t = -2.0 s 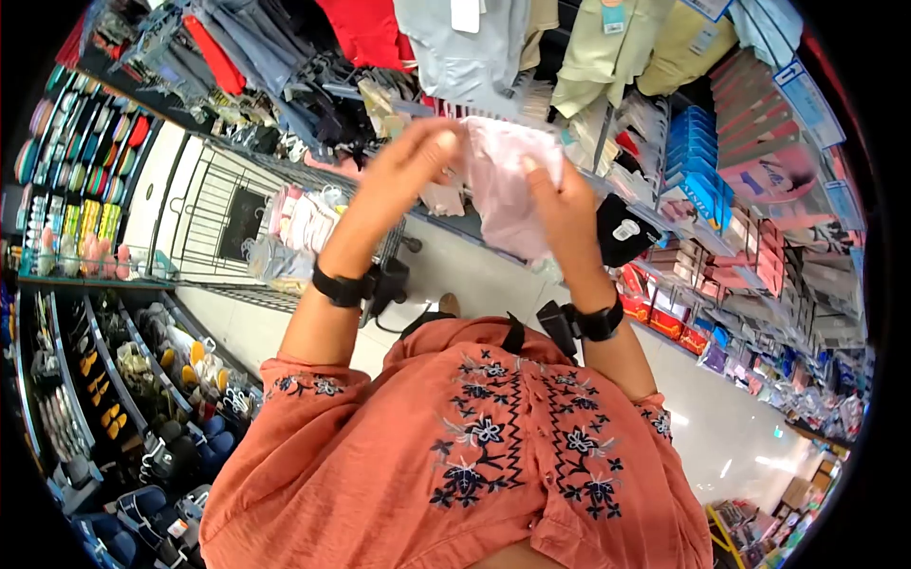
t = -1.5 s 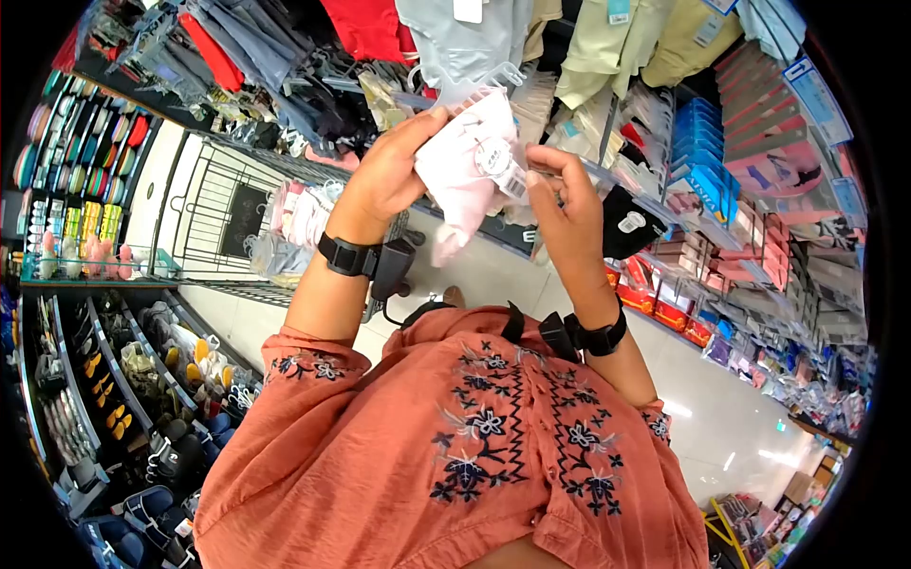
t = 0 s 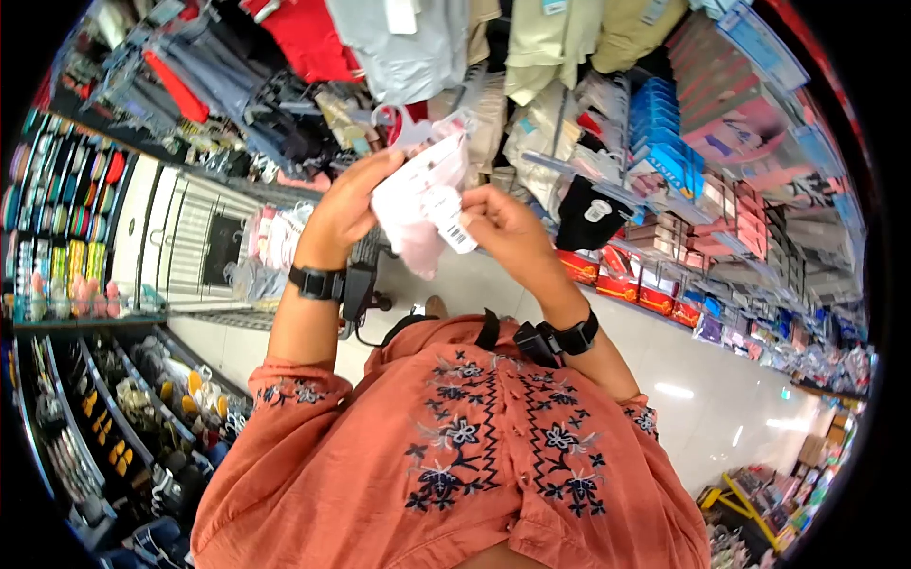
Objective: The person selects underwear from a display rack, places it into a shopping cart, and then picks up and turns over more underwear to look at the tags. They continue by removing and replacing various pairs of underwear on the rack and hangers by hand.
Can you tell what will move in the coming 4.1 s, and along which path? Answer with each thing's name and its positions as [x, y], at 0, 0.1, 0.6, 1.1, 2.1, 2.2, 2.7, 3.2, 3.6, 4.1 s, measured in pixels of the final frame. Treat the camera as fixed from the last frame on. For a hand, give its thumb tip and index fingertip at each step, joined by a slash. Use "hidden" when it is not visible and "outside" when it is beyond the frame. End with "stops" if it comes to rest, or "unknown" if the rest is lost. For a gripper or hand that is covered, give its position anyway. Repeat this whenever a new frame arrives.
pale pink underwear on clip hanger: [421, 199] [425, 206] [454, 239] [490, 261] [540, 288] [542, 286] [542, 270] [543, 267] [547, 264] [547, 260]
left hand: [397, 151]/[423, 156] [402, 169]/[427, 170] [448, 206]/[464, 208] [484, 226]/[498, 227] [533, 226]/[547, 241] [535, 225]/[550, 239] [532, 210]/[546, 228] [532, 207]/[543, 224] [537, 207]/[546, 225] [542, 203]/[557, 225]
right hand: [464, 222]/[457, 208] [460, 230]/[453, 220] [481, 250]/[481, 254] [525, 268]/[521, 268] [573, 284]/[565, 281] [576, 282]/[565, 279] [578, 274]/[570, 273] [581, 273]/[572, 272] [579, 276]/[572, 275] [591, 265]/[584, 264]

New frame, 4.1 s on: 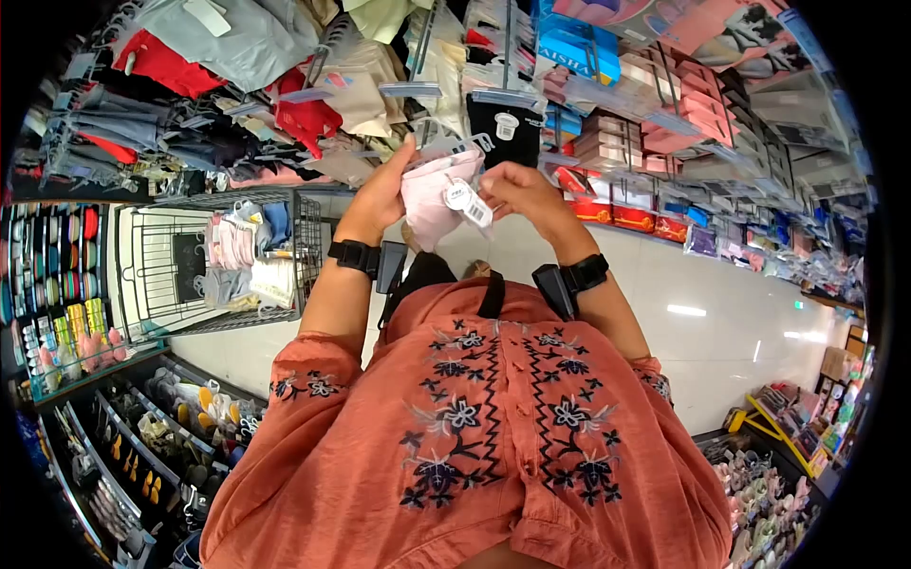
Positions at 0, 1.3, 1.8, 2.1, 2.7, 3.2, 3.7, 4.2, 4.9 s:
pale pink underwear on clip hanger: [438, 192] [437, 199] [437, 196] [440, 192] [480, 190] [516, 175] [511, 155] [500, 137] [501, 132]
left hand: [411, 133]/[445, 152] [404, 144]/[437, 160] [403, 140]/[438, 159] [404, 136]/[443, 155] [454, 125]/[475, 151] [483, 114]/[501, 141] [472, 103]/[494, 118] [460, 100]/[474, 111] [490, 95]/[482, 82]
right hand: [488, 184]/[484, 185] [530, 124]/[522, 128] [530, 128]/[525, 133] [537, 145]/[530, 152] [518, 162]/[508, 160] [550, 160]/[542, 157] [548, 138]/[540, 136] [533, 122]/[526, 121] [523, 103]/[517, 96]

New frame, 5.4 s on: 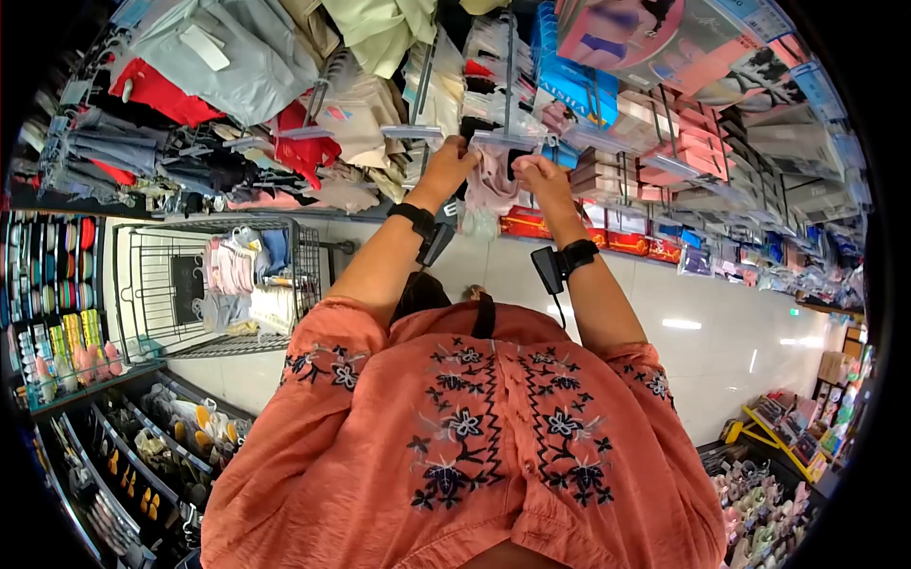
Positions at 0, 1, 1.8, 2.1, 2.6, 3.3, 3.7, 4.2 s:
pale pink underwear on clip hanger: [491, 174] [497, 187] [521, 195] [520, 197] [534, 202] [516, 190] [518, 191] [525, 194]
left hand: [477, 152]/[465, 144] [492, 157]/[477, 143] [495, 166]/[486, 169] [494, 171]/[489, 167] [539, 196]/[548, 177] [530, 186]/[528, 178] [529, 182]/[529, 174] [538, 183]/[537, 175]
right hand: [524, 162]/[517, 161] [509, 214]/[516, 208] [554, 195]/[548, 190] [554, 202]/[548, 191] [558, 200]/[551, 191] [570, 142]/[559, 140] [562, 150]/[552, 148] [561, 158]/[551, 154]

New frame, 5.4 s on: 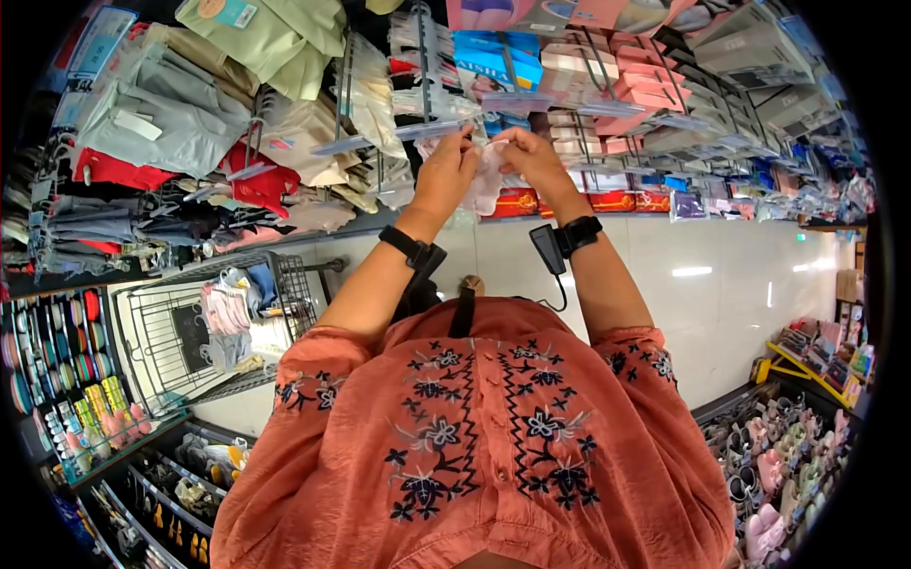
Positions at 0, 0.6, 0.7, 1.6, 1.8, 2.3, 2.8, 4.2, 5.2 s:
pale pink underwear on clip hanger: [481, 171] [484, 171] [484, 171] [487, 167] [488, 164] [487, 163] [489, 163] [488, 155] [466, 157]
left hand: [477, 153]/[471, 136] [474, 157]/[472, 147] [474, 156]/[473, 145] [478, 139]/[472, 117] [478, 139]/[475, 119] [475, 140]/[474, 120] [477, 136]/[476, 123] [477, 137]/[471, 117] [417, 150]/[406, 146]
right hand: [500, 147]/[494, 144] [504, 152]/[494, 142] [504, 153]/[494, 142] [510, 145]/[501, 141] [508, 136]/[501, 131] [509, 128]/[498, 125] [512, 127]/[503, 123] [504, 112]/[494, 109] [502, 132]/[500, 123]

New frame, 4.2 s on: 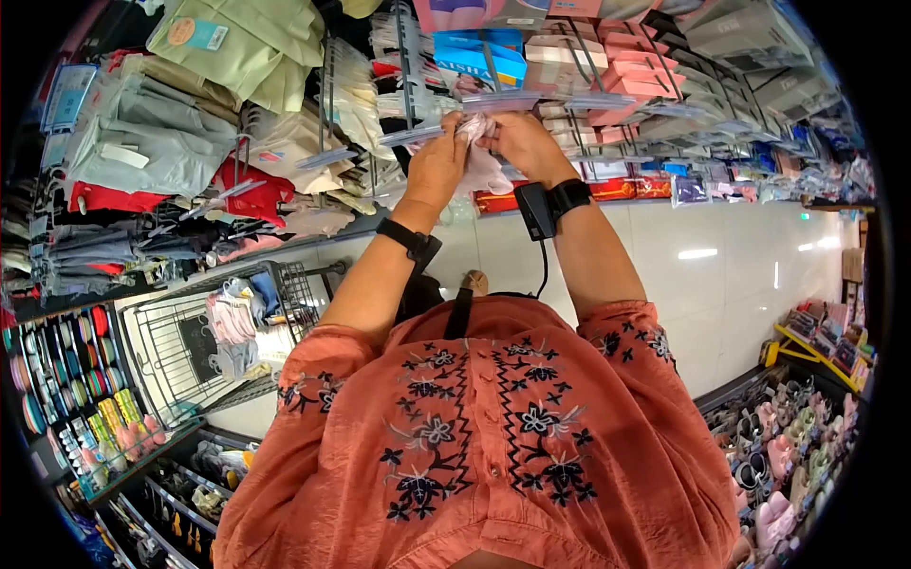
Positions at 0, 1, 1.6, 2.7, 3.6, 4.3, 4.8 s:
pale pink underwear on clip hanger: [478, 154] [457, 157] [439, 174] [437, 166] stops
left hand: [464, 138]/[457, 117] [404, 155]/[394, 151] [385, 151]/[385, 152] [379, 166]/[373, 158] [269, 298]/[275, 299] [228, 314]/[226, 316] [240, 298]/[228, 308]
right hand: [490, 111]/[479, 108] [489, 132]/[487, 121] [463, 138]/[460, 143] [477, 141]/[475, 136] [430, 214]/[431, 216] [300, 269]/[305, 270] [308, 277]/[314, 278]

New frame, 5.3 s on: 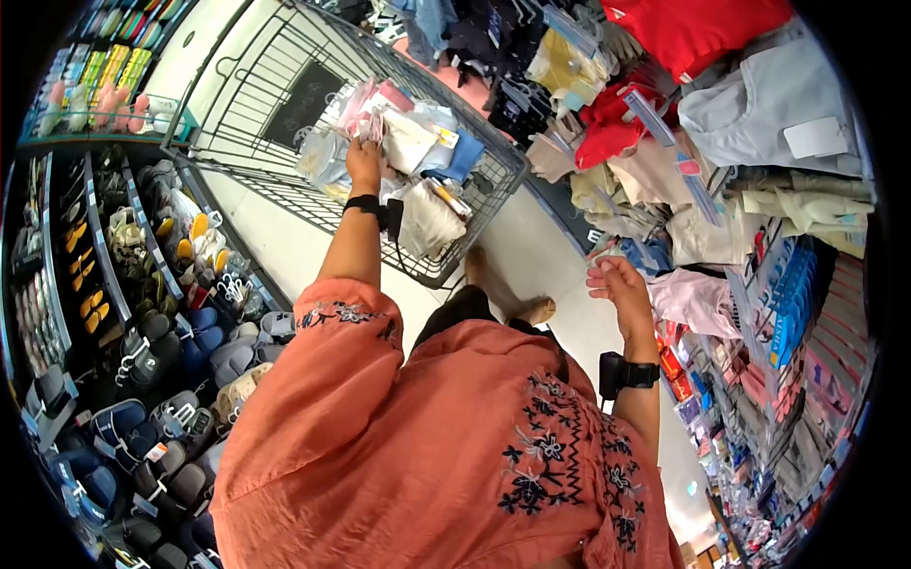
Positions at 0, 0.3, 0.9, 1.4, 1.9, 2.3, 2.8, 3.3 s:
pale pink underwear on clip hanger: [360, 119] [355, 123] [367, 131] [370, 156] [351, 149] [448, 163] [591, 230] [654, 316]
left hand: [368, 142]/[369, 138] [357, 143]/[362, 134] [388, 145]/[386, 142] [354, 163]/[359, 154] [298, 141]/[315, 125] [407, 129]/[433, 114] [621, 211]/[635, 195] [690, 323]/[694, 312]
right hand: [607, 265]/[597, 263] [597, 259]/[587, 257] [583, 272]/[576, 269] [473, 173]/[477, 162] [420, 150]/[424, 113] [505, 203]/[485, 163] [667, 306]/[651, 266] [698, 370]/[694, 345]

